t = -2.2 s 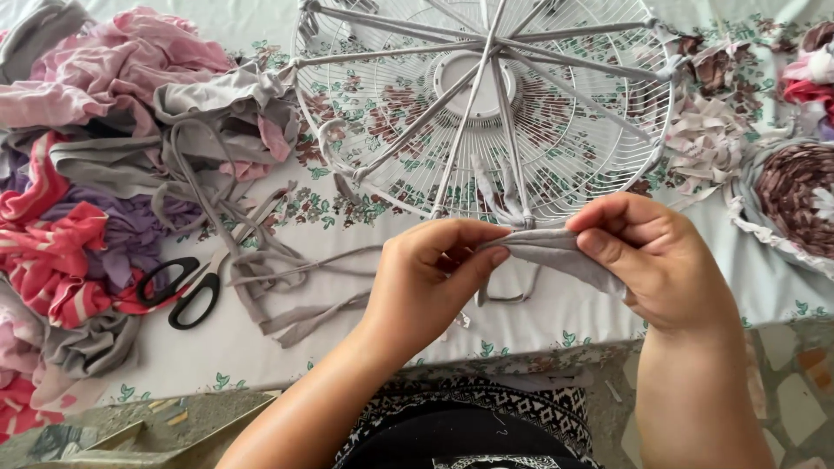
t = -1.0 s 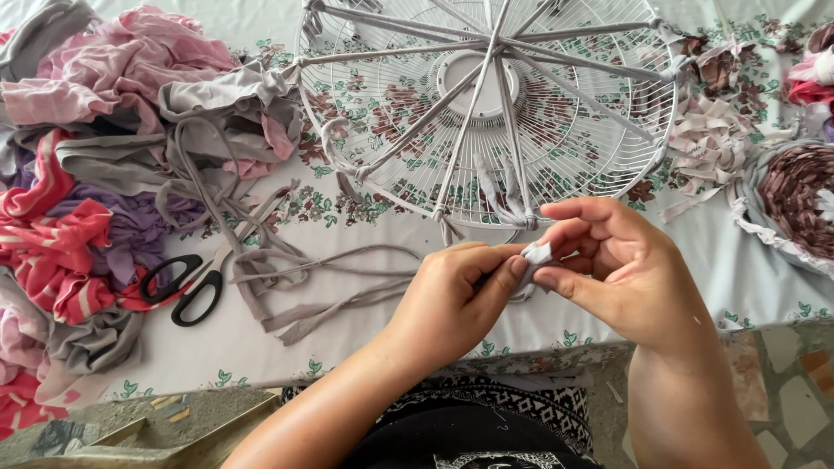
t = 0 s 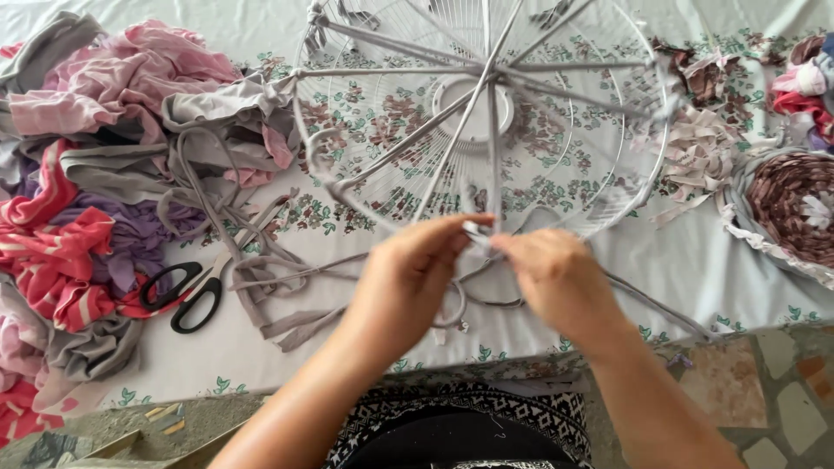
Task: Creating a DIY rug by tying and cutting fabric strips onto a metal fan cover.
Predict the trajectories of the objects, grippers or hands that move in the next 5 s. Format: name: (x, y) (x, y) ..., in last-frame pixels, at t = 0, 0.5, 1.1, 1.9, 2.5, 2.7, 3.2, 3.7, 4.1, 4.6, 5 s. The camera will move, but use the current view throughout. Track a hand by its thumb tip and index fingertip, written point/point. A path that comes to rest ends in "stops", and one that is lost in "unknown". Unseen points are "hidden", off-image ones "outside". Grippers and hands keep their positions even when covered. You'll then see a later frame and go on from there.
white wire fan cover: (478, 98) (459, 159) stops
long gray fabric strip: (478, 240) (632, 71) (581, 191) (591, 184) (569, 205) (564, 216) (610, 75) (483, 105) (480, 117) (460, 120) (459, 135)
left hand: (459, 244)/(481, 217) (562, 98)/outside (569, 200)/(582, 100) (552, 215)/(564, 202) (546, 205)/(550, 202) (551, 193)/(531, 174) (388, 121)/(404, 132) (290, 108)/(295, 126) (283, 114)/(283, 113) (212, 144)/(224, 128) (244, 157)/(251, 154)
right hand: (511, 260)/(492, 242) (527, 274)/(510, 264) (590, 205)/(580, 173) (633, 189)/(629, 167) (574, 232)/(592, 157) (541, 248)/(567, 156) outside (671, 104)/(672, 97) (672, 106)/(670, 99) (688, 100)/(691, 102) (663, 120)/(667, 121)

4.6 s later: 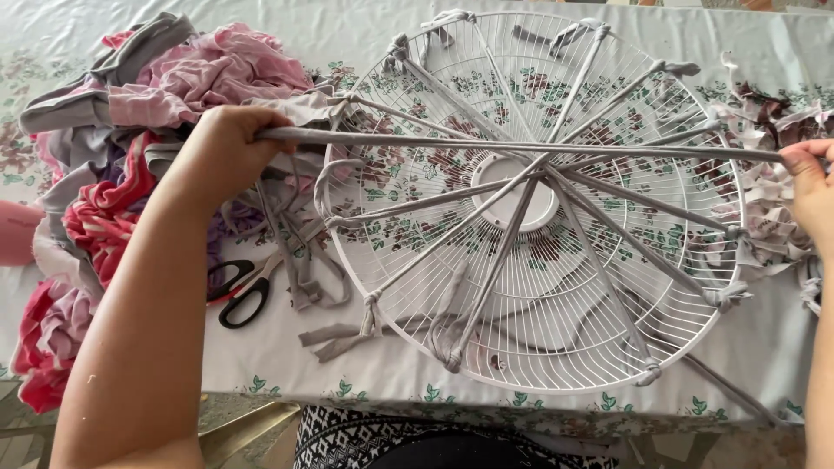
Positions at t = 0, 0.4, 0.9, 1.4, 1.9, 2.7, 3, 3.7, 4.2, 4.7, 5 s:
long gray fabric strip: (528, 147) (524, 160) (521, 157) (521, 159) (514, 159) (498, 154) (507, 159) (503, 167) (507, 170) (569, 208) (568, 209)
left hand: (290, 149)/(302, 135) (315, 161)/(321, 158) (323, 157)/(332, 153) (327, 161)/(337, 153) (322, 159)/(329, 157) (289, 159)/(301, 140) (311, 167)/(318, 164) (302, 176)/(320, 169) (278, 181)/(288, 129) (569, 255)/(574, 233) (565, 241)/(564, 216)
right hand: (787, 149)/(790, 152) (754, 169)/(758, 170) (752, 175)/(743, 168) (741, 180)/(736, 174) (742, 176)/(734, 172) (747, 176)/(741, 173) (744, 174)/(738, 173) (747, 181)/(745, 177) (743, 169)/(742, 161) (666, 243)/(646, 182) (580, 216)/(577, 215)

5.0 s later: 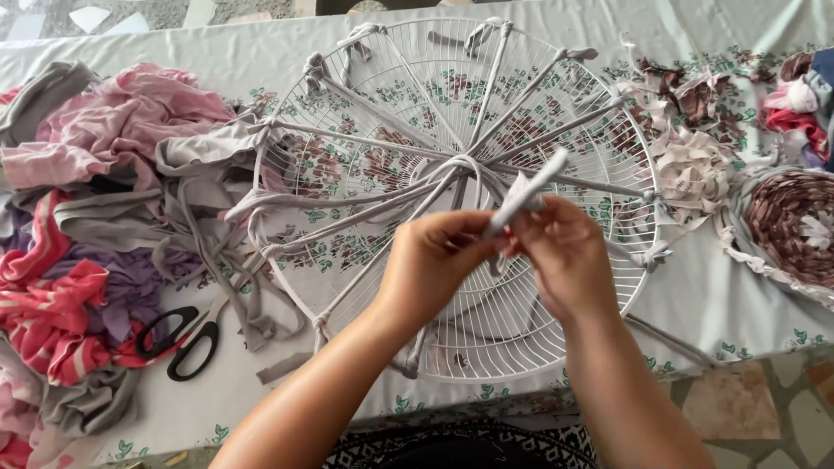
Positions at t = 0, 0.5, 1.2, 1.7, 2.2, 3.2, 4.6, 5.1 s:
long gray fabric strip: (506, 211) (474, 214) (509, 250) (505, 245) (502, 259) (506, 266) (442, 266) (441, 264)
left hand: (507, 243)/(502, 218) (462, 217)/(467, 199) (500, 262)/(498, 258) (498, 257)/(499, 252) (509, 264)/(505, 255) (494, 285)/(494, 275) (222, 297)/(212, 277) (228, 328)/(205, 326)
right hand: (518, 215)/(517, 214) (521, 234)/(498, 202) (535, 261)/(528, 247) (523, 252)/(524, 244) (511, 260)/(505, 250) (496, 274)/(504, 271) (507, 301)/(512, 299) (494, 292)/(499, 298)

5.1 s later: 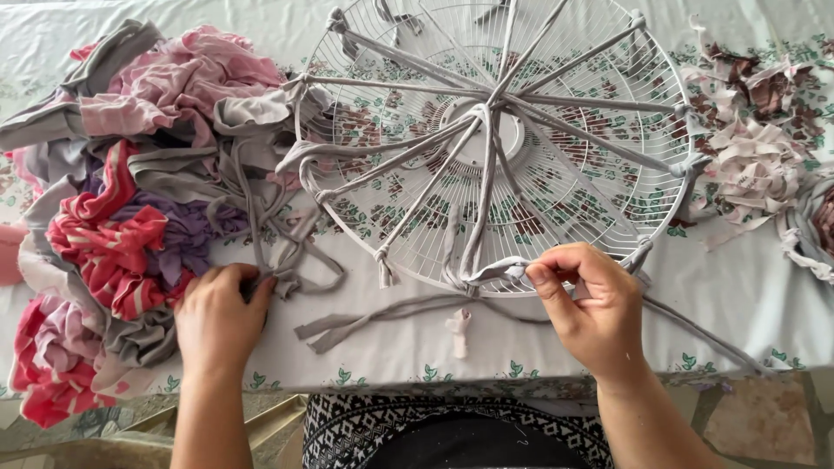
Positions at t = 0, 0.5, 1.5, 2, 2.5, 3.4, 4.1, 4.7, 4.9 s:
long gray fabric strip: (480, 234) (482, 233) (445, 269) (416, 237) (409, 240) (490, 213) (471, 190) (493, 181) (470, 185)
black-handled scissors: (258, 281) (261, 301) (420, 196) (307, 259) (224, 279) (468, 223) (582, 248) (575, 273) (549, 275)
tangled gray fabric strip: (289, 263) (176, 234) (418, 272) (337, 284) (347, 302) stops
left hand: (271, 285)/(250, 281) (310, 286)/(262, 249) (416, 259)/(396, 179) (345, 335)/(291, 228) (258, 292)/(271, 288) (500, 224)/(502, 204) (469, 196)/(466, 166) (495, 201)/(497, 186) (472, 186)/(480, 175)
right hand: (532, 266)/(535, 273) (528, 268)/(533, 263) (454, 280)/(448, 273) (376, 308)/(372, 308) (432, 312)/(425, 303) (503, 282)/(509, 252) (615, 265)/(628, 265) (597, 279)/(616, 257) (583, 289)/(576, 261)

